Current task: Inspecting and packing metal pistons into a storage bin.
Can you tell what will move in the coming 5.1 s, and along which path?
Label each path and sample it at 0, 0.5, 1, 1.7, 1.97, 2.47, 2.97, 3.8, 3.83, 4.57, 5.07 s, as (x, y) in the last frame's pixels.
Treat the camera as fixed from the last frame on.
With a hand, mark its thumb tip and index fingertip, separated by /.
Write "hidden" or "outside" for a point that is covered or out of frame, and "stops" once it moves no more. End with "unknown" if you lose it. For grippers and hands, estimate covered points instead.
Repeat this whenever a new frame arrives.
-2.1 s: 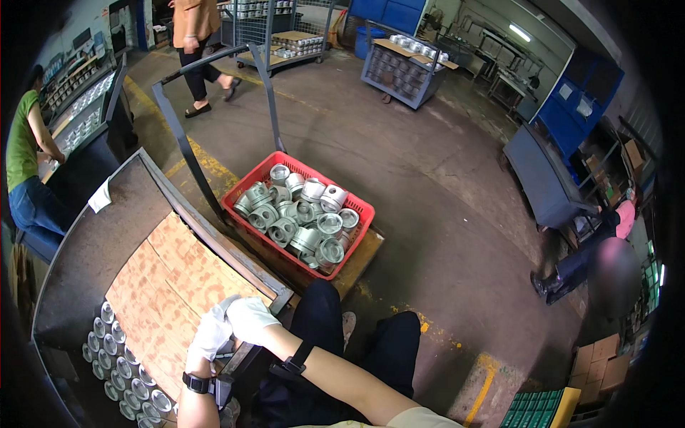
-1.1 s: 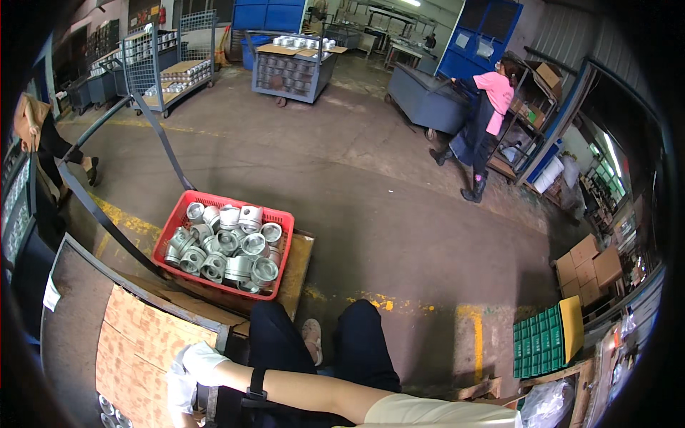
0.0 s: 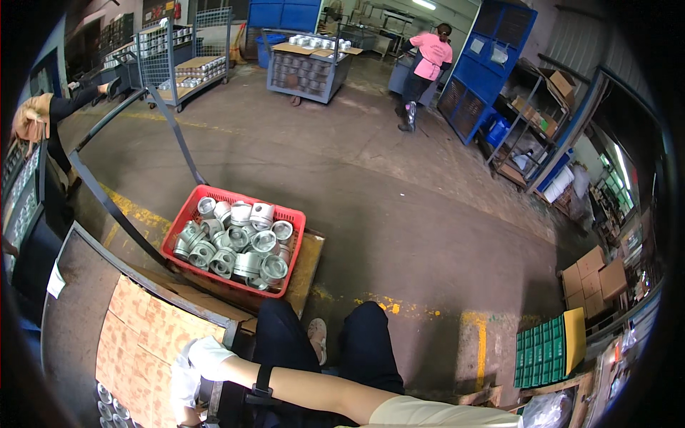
small cardboard box with markers: hidden hidden hidden (190, 400) (190, 400) (190, 400) (202, 395) (193, 348) stops
left hand: (196, 358)/(194, 342) (195, 357)/(195, 342) (196, 357)/(195, 343) (209, 356)/(207, 342) (205, 351)/(197, 344) (165, 404)/(161, 404) (186, 399)/(188, 403) (191, 373)/(193, 369) (182, 370)/(188, 367) (182, 369)/(174, 370) (220, 339)/(215, 340)
right hand: (200, 363)/(203, 363) (201, 363)/(203, 363) (200, 363)/(201, 362) (208, 357)/(215, 352) (208, 353)/(217, 346) (204, 354)/(212, 351) (201, 353)/(210, 351) (201, 351)/(208, 348) (201, 351)/(208, 348) (203, 354)/(212, 353) (194, 364)/(195, 356)

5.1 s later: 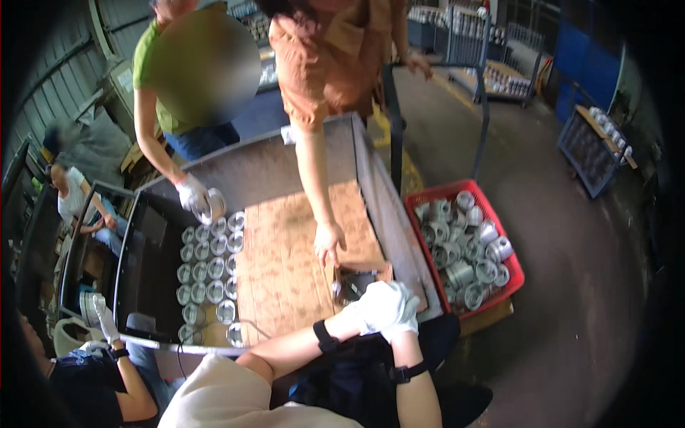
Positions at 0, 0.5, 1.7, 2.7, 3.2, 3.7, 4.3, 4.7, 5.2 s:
silver metal piston: (226, 311) (226, 311) (226, 311) (232, 317) (214, 312) (283, 266) (382, 262) (376, 263) (374, 265)
left hand: (403, 306)/(399, 302) (437, 361)/(443, 337) (158, 272)/(163, 265) (244, 330)/(239, 328) (220, 322)/(218, 319) (264, 243)/(279, 248) (364, 243)/(383, 243) (358, 228)/(371, 233) (351, 227)/(365, 237)
right hand: (365, 300)/(373, 297) (371, 298)/(376, 301) (379, 289)/(384, 290) (394, 293)/(393, 284) (389, 290)/(388, 284) (387, 287)/(389, 291) (417, 301)/(410, 290) (385, 289)/(382, 283) (378, 299)/(405, 265)

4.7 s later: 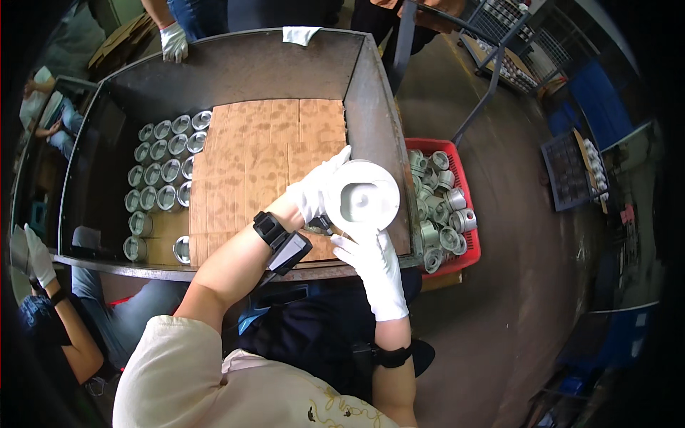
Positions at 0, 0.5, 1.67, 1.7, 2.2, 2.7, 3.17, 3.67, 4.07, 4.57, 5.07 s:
silver metal piston: (362, 197) (359, 199) (392, 211) (388, 210) (381, 206) (398, 208) (390, 208) (362, 200) (348, 190) (409, 223) (417, 230)
left hand: (352, 154)/(363, 163) (343, 151)/(356, 165) (368, 157)/(376, 183) (368, 158)/(375, 182) (369, 161)/(382, 176) (379, 172)/(399, 179) (368, 183)/(386, 191) (356, 168)/(390, 178) (364, 169)/(396, 177) (404, 266)/(402, 173) (402, 267)/(411, 183)
right hand: (372, 229)/(363, 220) (361, 238)/(392, 207) (377, 234)/(382, 213) (376, 235)/(383, 214) (377, 236)/(401, 205) (401, 233)/(399, 212) (414, 230)/(442, 211) (362, 236)/(428, 199) (381, 243)/(430, 221) (457, 223)/(438, 192) (402, 237)/(429, 210)

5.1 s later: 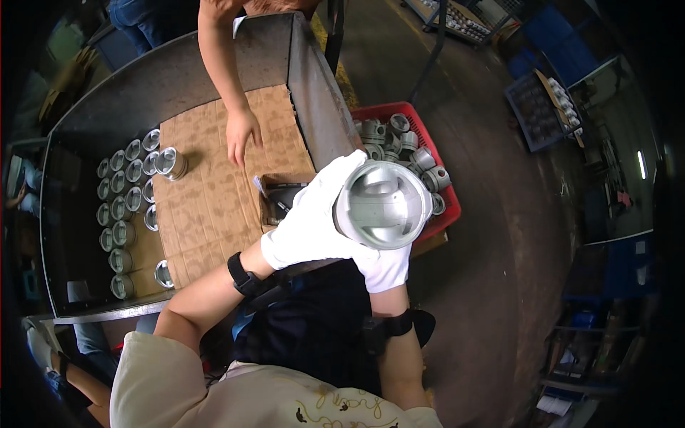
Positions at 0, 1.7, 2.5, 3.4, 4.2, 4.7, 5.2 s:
silver metal piston: (382, 204) (185, 197) stops
silver metal piston: (165, 274) hidden (177, 282) (155, 274) (227, 214) (245, 215) (250, 208)
left hand: (370, 251)/(360, 159) (179, 195)/(179, 192) (173, 273)/(171, 275) (157, 280)/(156, 280) (234, 189)/(257, 181) (232, 179)/(259, 186) (238, 184)/(254, 185)
right hand: (364, 218)/(389, 182) (280, 249)/(273, 233) (286, 249)/(276, 234) (276, 251)/(270, 234) (312, 231)/(312, 209) (324, 227)/(328, 220) (307, 234)/(306, 226)

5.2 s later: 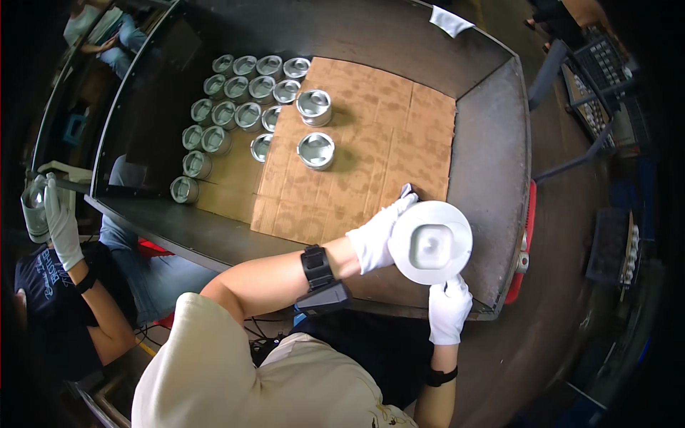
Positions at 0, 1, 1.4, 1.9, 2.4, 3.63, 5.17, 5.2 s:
silver metal piston: (430, 242) (420, 232) (429, 233) (458, 237) (452, 243) (469, 274) (320, 206) (317, 205)
left hand: (412, 197)/(426, 209) (415, 190)/(434, 207) (416, 185)/(423, 196) (447, 223)/(455, 205) (436, 229)/(454, 215) (448, 305)/(470, 230) (322, 198)/(318, 194) (319, 198)/(315, 195)
right hand: (442, 277)/(444, 269) (458, 279)/(456, 259) (420, 261)/(395, 249) (457, 245)/(454, 228) (456, 264)/(503, 243) (503, 267)/(491, 237) (415, 271)/(423, 254) (417, 271)/(425, 256)

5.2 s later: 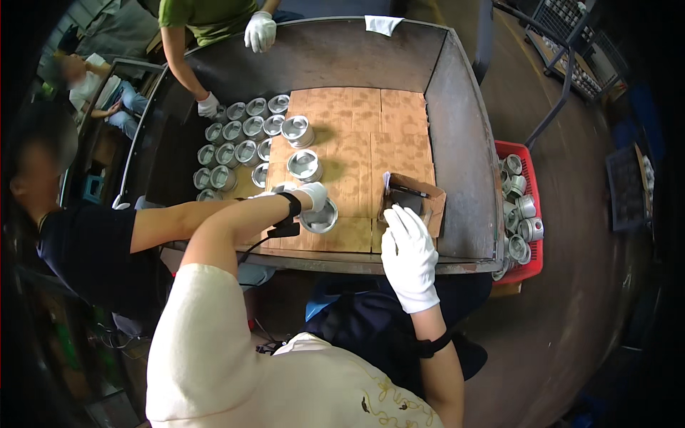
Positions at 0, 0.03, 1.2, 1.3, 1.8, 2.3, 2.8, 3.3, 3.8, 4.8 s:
silver metal piston: (318, 215) (315, 215) (336, 206) (336, 206) (336, 206) (336, 206) (336, 206) (336, 206) hidden hidden
left hand: (316, 205)/(313, 203) (314, 207)/(311, 205) (478, 234)/(482, 213) (480, 217)/(486, 219) (425, 145)/(428, 158) (430, 165)/(442, 167) (432, 193)/(438, 184) stops
right hand: (390, 231)/(392, 213) (392, 231)/(395, 214) (454, 231)/(457, 217) (455, 223)/(459, 212) (478, 315)/(481, 241) unknown

